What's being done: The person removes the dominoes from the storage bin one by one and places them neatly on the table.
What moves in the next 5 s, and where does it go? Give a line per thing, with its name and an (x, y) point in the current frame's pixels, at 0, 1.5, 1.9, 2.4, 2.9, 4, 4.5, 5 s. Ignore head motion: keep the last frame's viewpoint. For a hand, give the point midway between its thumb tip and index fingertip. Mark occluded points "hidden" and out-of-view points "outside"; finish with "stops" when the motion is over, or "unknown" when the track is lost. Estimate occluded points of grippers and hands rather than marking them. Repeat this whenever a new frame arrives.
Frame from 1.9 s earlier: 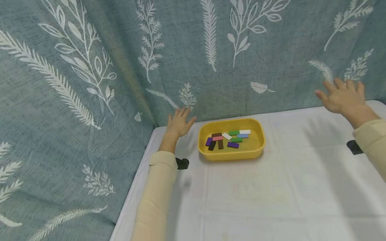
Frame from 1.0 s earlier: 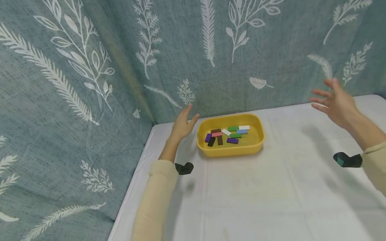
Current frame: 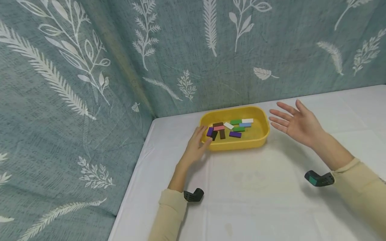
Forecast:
purple domino: (235, 135) (235, 135) hidden hidden hidden hidden (216, 140) (234, 121)
right hand: (274, 101) (217, 129) (211, 136) (207, 142) (204, 142) (203, 142) (203, 135) (221, 116)

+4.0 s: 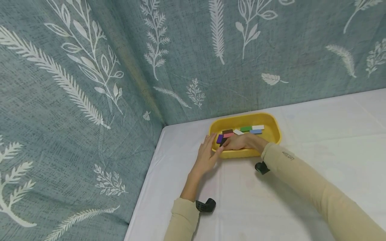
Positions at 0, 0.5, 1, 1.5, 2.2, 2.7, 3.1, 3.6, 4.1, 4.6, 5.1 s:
purple domino: hidden (226, 146) (243, 126) (290, 121) (320, 130) (316, 136) stops
right hand: (212, 148) (213, 141) (230, 122) (274, 111) (301, 116) (297, 125) (301, 124) (301, 124) (304, 122) (313, 116) (324, 116)

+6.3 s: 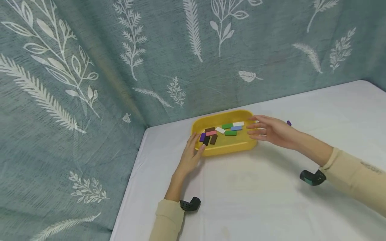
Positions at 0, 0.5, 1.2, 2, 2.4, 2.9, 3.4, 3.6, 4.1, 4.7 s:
right hand: (244, 118) (219, 123) (200, 135) (190, 144) (194, 147) (196, 148) (196, 148) (196, 148) (197, 147) (201, 145)

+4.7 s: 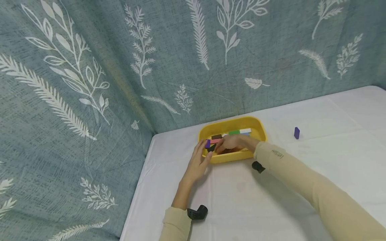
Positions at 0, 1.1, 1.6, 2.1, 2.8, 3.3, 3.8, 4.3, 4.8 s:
brown domino: hidden (254, 116) (303, 103) (311, 119) (306, 126) stops
right hand: (208, 151) (239, 110) (286, 96) (296, 114) (291, 126) (293, 126) (292, 125) (302, 113) (314, 85)

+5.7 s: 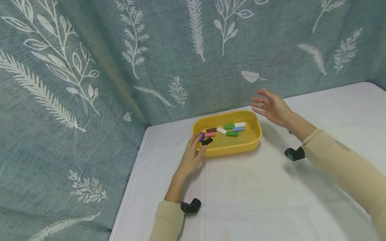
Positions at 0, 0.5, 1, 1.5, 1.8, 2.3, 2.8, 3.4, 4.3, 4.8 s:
black domino: (207, 141) (207, 141) (207, 141) (207, 141) hidden hidden hidden hidden (210, 133) (240, 122)
right hand: (249, 91) (204, 122) (194, 132) (198, 136) (193, 137) (190, 138) (190, 142) (189, 142) (200, 127) (228, 116)

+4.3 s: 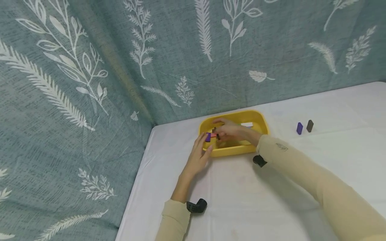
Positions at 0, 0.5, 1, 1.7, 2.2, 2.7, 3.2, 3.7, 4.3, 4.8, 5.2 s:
black domino: (217, 133) (247, 122) (302, 102) (326, 118) (322, 122) (321, 123) stops
right hand: (206, 127) (235, 116) (288, 95) (308, 112) (303, 117) (303, 119) (304, 119) (334, 108) (281, 118) (229, 120) (205, 127)

